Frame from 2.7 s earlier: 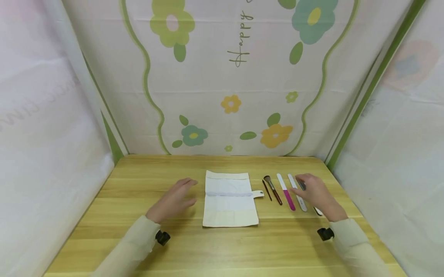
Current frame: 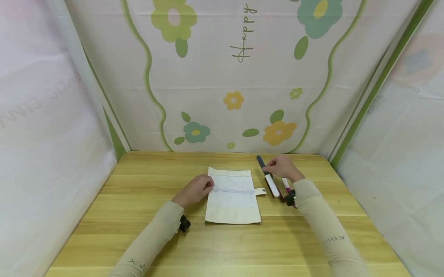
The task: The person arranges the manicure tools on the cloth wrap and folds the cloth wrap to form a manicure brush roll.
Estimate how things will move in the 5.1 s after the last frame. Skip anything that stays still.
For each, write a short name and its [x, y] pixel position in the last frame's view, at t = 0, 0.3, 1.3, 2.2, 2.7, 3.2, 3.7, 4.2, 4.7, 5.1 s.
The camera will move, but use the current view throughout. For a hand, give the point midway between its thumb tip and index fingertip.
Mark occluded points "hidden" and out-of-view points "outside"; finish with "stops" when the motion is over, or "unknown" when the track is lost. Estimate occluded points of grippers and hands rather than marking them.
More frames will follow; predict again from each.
black and white nail file: [268, 176] [246, 174] [219, 167] [215, 186] [215, 188] [214, 188] [214, 189] [213, 194] [212, 200] [212, 200]
left hand: [213, 190] [214, 189] [214, 188] [213, 189] [210, 204] [209, 212] [209, 210] [209, 210] [209, 209] [212, 198]
right hand: [266, 171] [244, 169] [219, 162] [216, 181] [218, 174] [216, 173] [214, 175] [213, 179] [217, 180] [247, 174]

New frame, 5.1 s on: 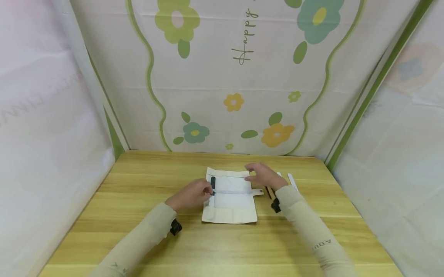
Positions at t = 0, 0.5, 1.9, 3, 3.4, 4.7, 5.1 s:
pink and white nail file: [280, 175] [280, 175] [286, 187] [232, 170] [225, 161] [224, 186] [224, 186]
left hand: [211, 198] [220, 191] [219, 191] [217, 190] [217, 190] [220, 191] [220, 200]
right hand: [245, 175] [278, 183] [287, 188] [233, 170] [224, 163] [223, 186] [225, 180]

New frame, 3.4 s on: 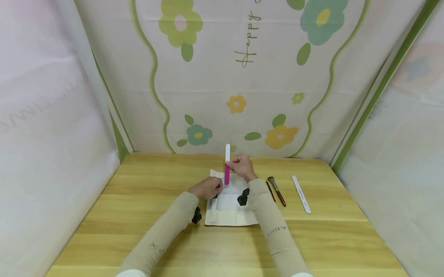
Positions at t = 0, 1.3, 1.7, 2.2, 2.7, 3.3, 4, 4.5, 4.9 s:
pink and white nail file: [228, 164] [227, 189] [227, 189] [226, 189] [226, 192] [226, 194] [226, 197] [226, 202] [226, 202]
left hand: [220, 192] [223, 193] [223, 202] [223, 215] [220, 213] [221, 213] [221, 213] [223, 213] [230, 198]
right hand: [227, 165] [226, 188] [228, 182] [227, 180] [226, 184] [227, 188] [227, 190] [239, 182] [272, 175]

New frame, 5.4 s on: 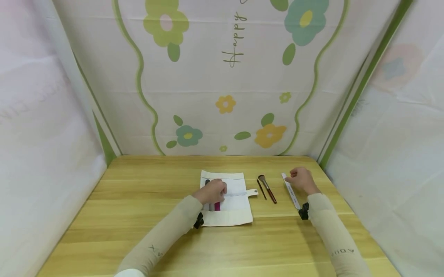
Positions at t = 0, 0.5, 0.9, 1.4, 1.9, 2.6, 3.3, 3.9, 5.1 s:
white nail file: [291, 192] [291, 191] [290, 191] [282, 187] [262, 176] [233, 166] [225, 172] [224, 181] [225, 192]
right hand: [289, 176] [290, 187] [289, 186] [281, 181] [261, 169] [233, 158] [226, 164] [226, 175] [225, 179]

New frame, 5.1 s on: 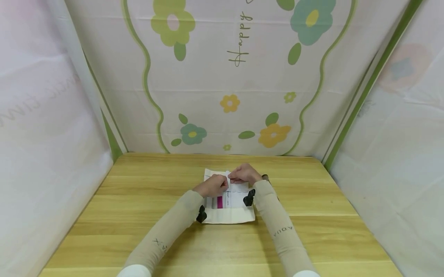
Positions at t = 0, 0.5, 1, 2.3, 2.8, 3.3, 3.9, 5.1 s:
white nail file: [228, 190] [229, 194] [228, 200] stops
thin brush: [264, 187] [264, 187] [264, 187] [264, 187] [263, 189] [263, 186] [246, 174] [233, 185]
left hand: [225, 190] [226, 189] [227, 191] [233, 194] [233, 194] [231, 194] stops
right hand: [229, 178] [230, 182] [235, 180] [266, 181] [265, 185] [264, 184] [245, 170] [232, 180]

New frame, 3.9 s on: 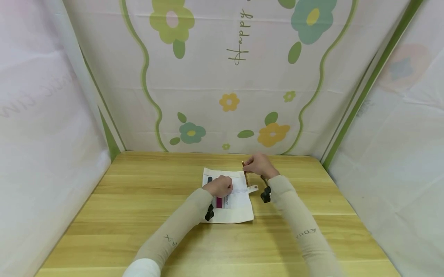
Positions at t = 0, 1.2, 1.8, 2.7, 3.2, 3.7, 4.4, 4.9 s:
thin brush: [245, 174] [232, 185] [233, 189] [233, 194] [234, 198] stops
large fluffy brush: [265, 181] [265, 181] [265, 181] [265, 181] [265, 181] [265, 181] [280, 189] [275, 190]
left hand: [229, 192] [229, 192] [229, 192] [229, 193] [232, 193] [233, 191] [237, 193] [238, 194]
right hand: [244, 170] [231, 180] [234, 184] [234, 188] [250, 181] [271, 181] [272, 188] [269, 188]

